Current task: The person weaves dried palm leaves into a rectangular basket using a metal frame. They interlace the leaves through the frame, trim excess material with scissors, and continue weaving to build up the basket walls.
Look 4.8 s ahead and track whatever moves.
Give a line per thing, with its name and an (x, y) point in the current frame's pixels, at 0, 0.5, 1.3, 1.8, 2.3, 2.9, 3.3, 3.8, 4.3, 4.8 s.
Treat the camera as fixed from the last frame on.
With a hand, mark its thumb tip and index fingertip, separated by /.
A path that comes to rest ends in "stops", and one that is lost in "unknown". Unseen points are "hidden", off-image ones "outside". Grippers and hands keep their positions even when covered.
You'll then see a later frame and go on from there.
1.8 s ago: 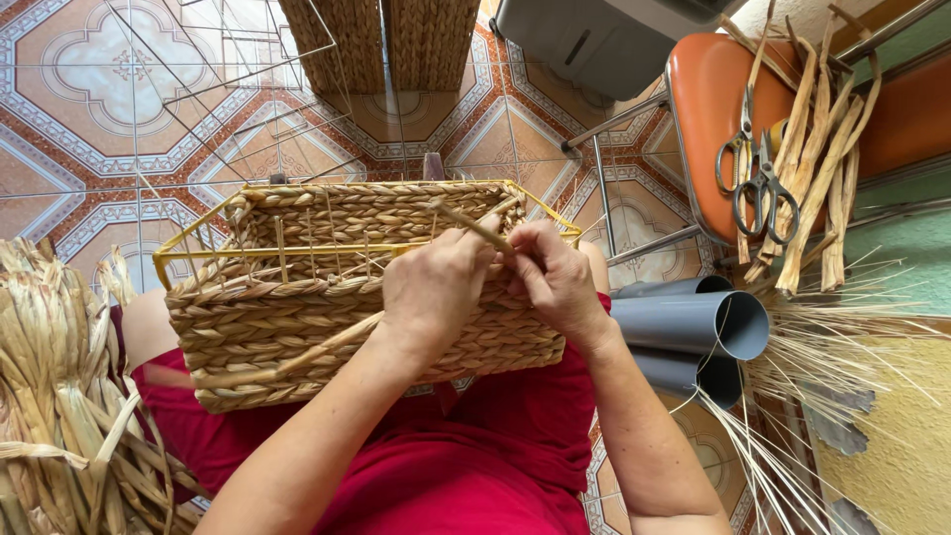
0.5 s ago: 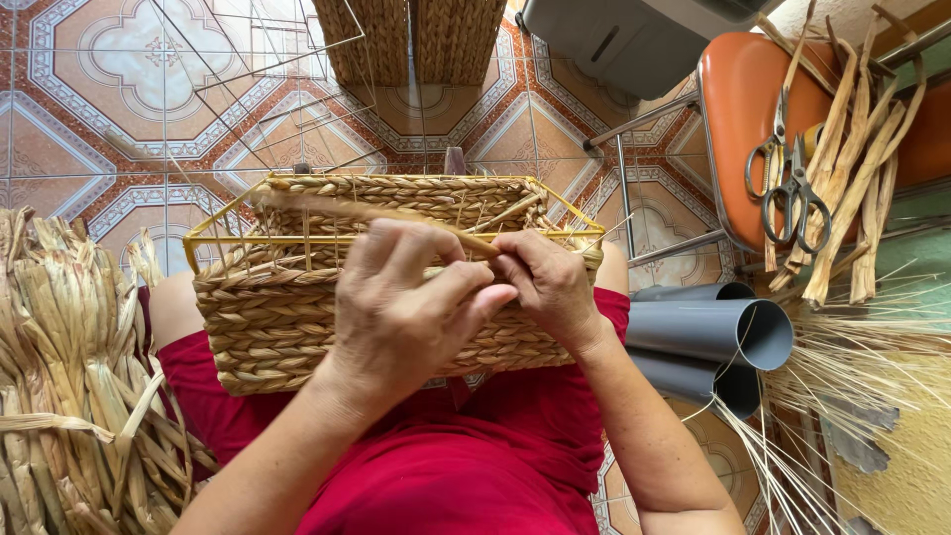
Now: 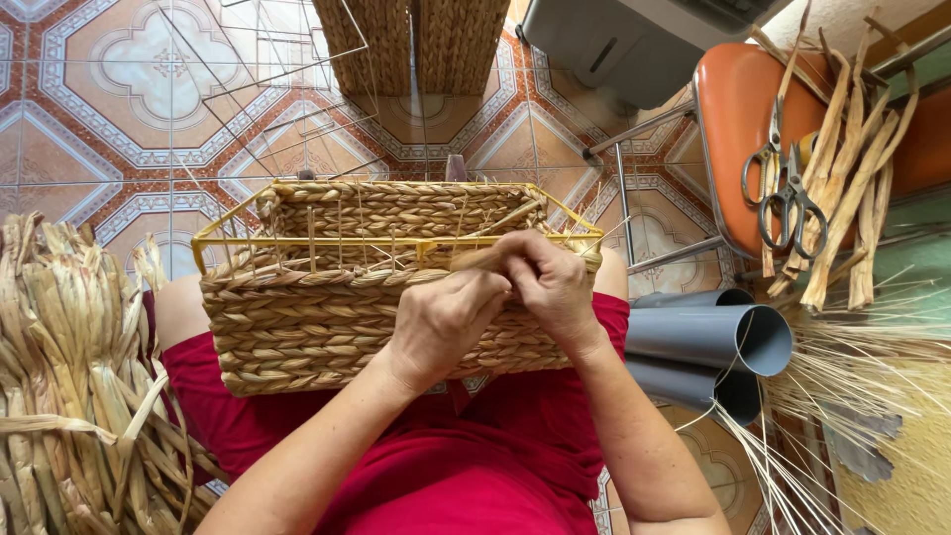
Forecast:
woven basket with yellow metal frame: (394, 285) (392, 280) (401, 279) (401, 277) (418, 289) (433, 285) (425, 288) (396, 278) stops
tan dried leaf strand: (475, 260) (290, 328) (274, 301) (303, 429) (408, 360) (395, 365) (395, 365) (395, 365) (395, 365) hidden
short greenish dried leaf strand: hidden (462, 300) (457, 230) (431, 271) (434, 288) (432, 284) stops
long golden dried leaf strand: hidden hidden hidden hidden hidden hidden outside (289, 335) (256, 366) (284, 359)
left hand: (504, 292)/(501, 283) (424, 291)/(408, 288) (471, 262)/(463, 253) (466, 286)/(466, 279) (395, 317)/(386, 283) (79, 351)/(48, 364) outside (294, 346)/(292, 318) (461, 356)/(462, 318) (477, 282)/(472, 266)
right hand: (508, 251)/(501, 241) (491, 248)/(496, 247) (489, 252)/(484, 246) (484, 259)/(476, 248) (497, 260)/(504, 246) (584, 280)/(581, 279) (568, 282)/(565, 279) (510, 357)/(528, 284) (474, 338)/(469, 332) (499, 278)/(507, 274)

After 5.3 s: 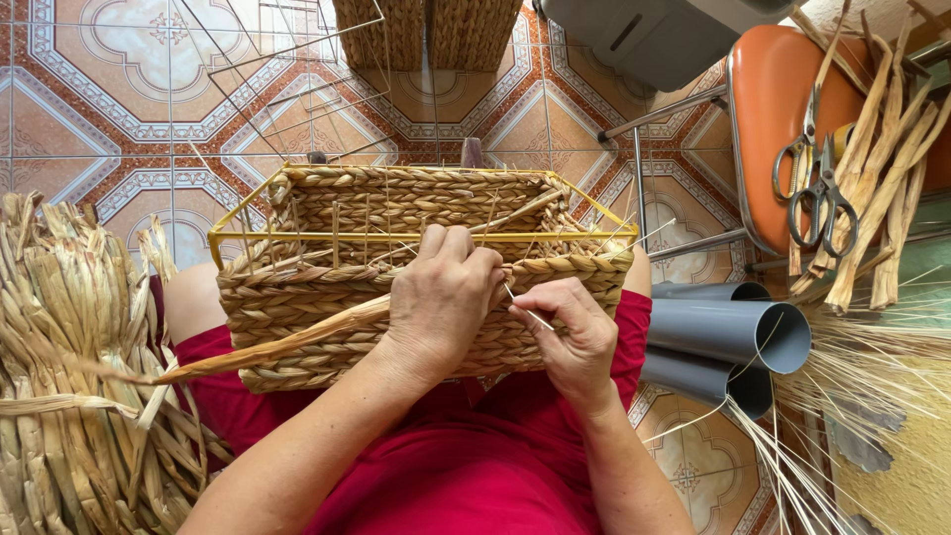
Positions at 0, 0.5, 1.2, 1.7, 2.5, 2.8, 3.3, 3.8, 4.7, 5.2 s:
tan dried leaf strand: hidden hidden hidden (367, 222) (433, 274) (319, 287) (255, 281) (390, 438) hidden hidden
short greenish dried leaf strand: (441, 276) (434, 272) (450, 270) (465, 267) hidden hidden hidden hidden hidden hidden
long golden dried leaf strand: (275, 349) (291, 352) (278, 354) (283, 380) (435, 312) (326, 390) (240, 210) (297, 179) (451, 395) (453, 396)
left hand: (502, 273)/(487, 268) (461, 324)/(484, 262) (465, 270)/(452, 278) (498, 289)/(482, 277) (411, 286)/(410, 258) (456, 306)/(471, 247) (457, 300)/(432, 286) (472, 309)/(458, 289) (468, 264)/(462, 253) (468, 272)/(468, 251)
right hand: (512, 309)/(521, 298) (509, 249)/(509, 246) (485, 267)/(481, 259) (501, 253)/(502, 240) (494, 255)/(494, 248) (503, 259)/(503, 236) (475, 256)/(469, 241) (481, 269)/(470, 251) (483, 223)/(461, 218) (468, 252)/(447, 252)

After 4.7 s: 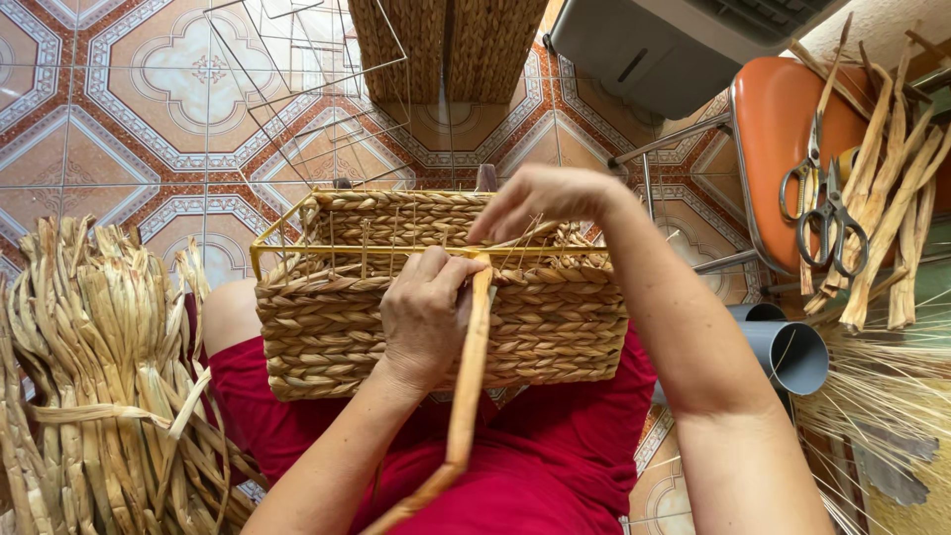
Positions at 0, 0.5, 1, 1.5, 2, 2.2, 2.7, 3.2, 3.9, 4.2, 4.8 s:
woven basket with yellow metal frame: (441, 293) (436, 283) (428, 284) (410, 285) (418, 289) (427, 288) (430, 289) (437, 280) (435, 280) stops
tan dried leaf strand: hidden hidden (451, 311) (451, 311) (451, 311) (451, 311) (451, 311) (451, 311) (478, 288) (480, 262) (483, 209)
long golden dried leaf strand: (465, 401) (466, 403) (482, 252) (475, 230) (469, 249) (400, 301) (266, 392) (340, 377) (311, 298) (262, 316) (269, 357)
left hand: (482, 275)/(476, 265) (481, 283)/(482, 262) (483, 279)/(476, 268) (445, 281)/(438, 258) (448, 277)/(442, 264) (319, 326)/(331, 327) (246, 433)/(169, 367) (380, 344)/(401, 326) (490, 304)/(466, 279) (436, 267)/(430, 265) (450, 271)/(453, 265)
right hand: (496, 237)/(475, 233) (482, 264)/(461, 265) (497, 252)/(463, 239) (501, 226)/(487, 216) (485, 247)/(475, 246) (482, 256)/(469, 250) (531, 129)/(520, 126) (483, 269)/(490, 264) (535, 254)/(528, 239) (455, 281)/(449, 259) (476, 256)/(468, 249)

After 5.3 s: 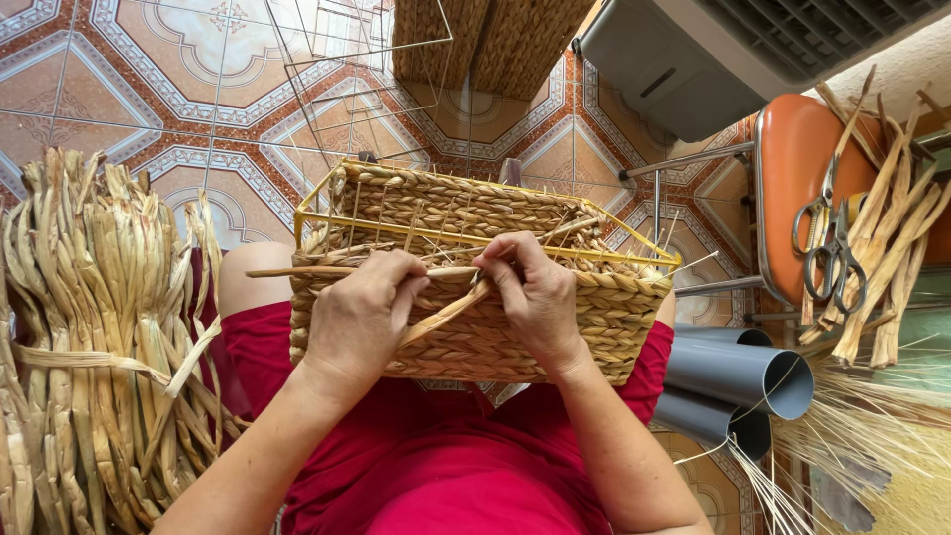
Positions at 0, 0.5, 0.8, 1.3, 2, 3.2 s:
woven basket with yellow metal frame: (478, 275) (466, 275) (468, 272) (464, 280) stops
tan dried leaf strand: (334, 272) (298, 257) (270, 246) (285, 306) hidden (352, 266)
long golden dried leaf strand: (438, 320) (266, 336) (266, 167) (230, 376) (249, 318) (393, 296)
left hand: (424, 280)/(417, 267) (430, 278)/(435, 264) (452, 269)/(429, 262) (460, 294)/(462, 284) (409, 305)/(422, 261) (369, 281)/(357, 259)
right hand: (489, 255)/(488, 250) (472, 279)/(470, 252) (469, 250)/(464, 239) (472, 247)/(459, 239) (471, 252)/(474, 237) (434, 268)/(428, 256)

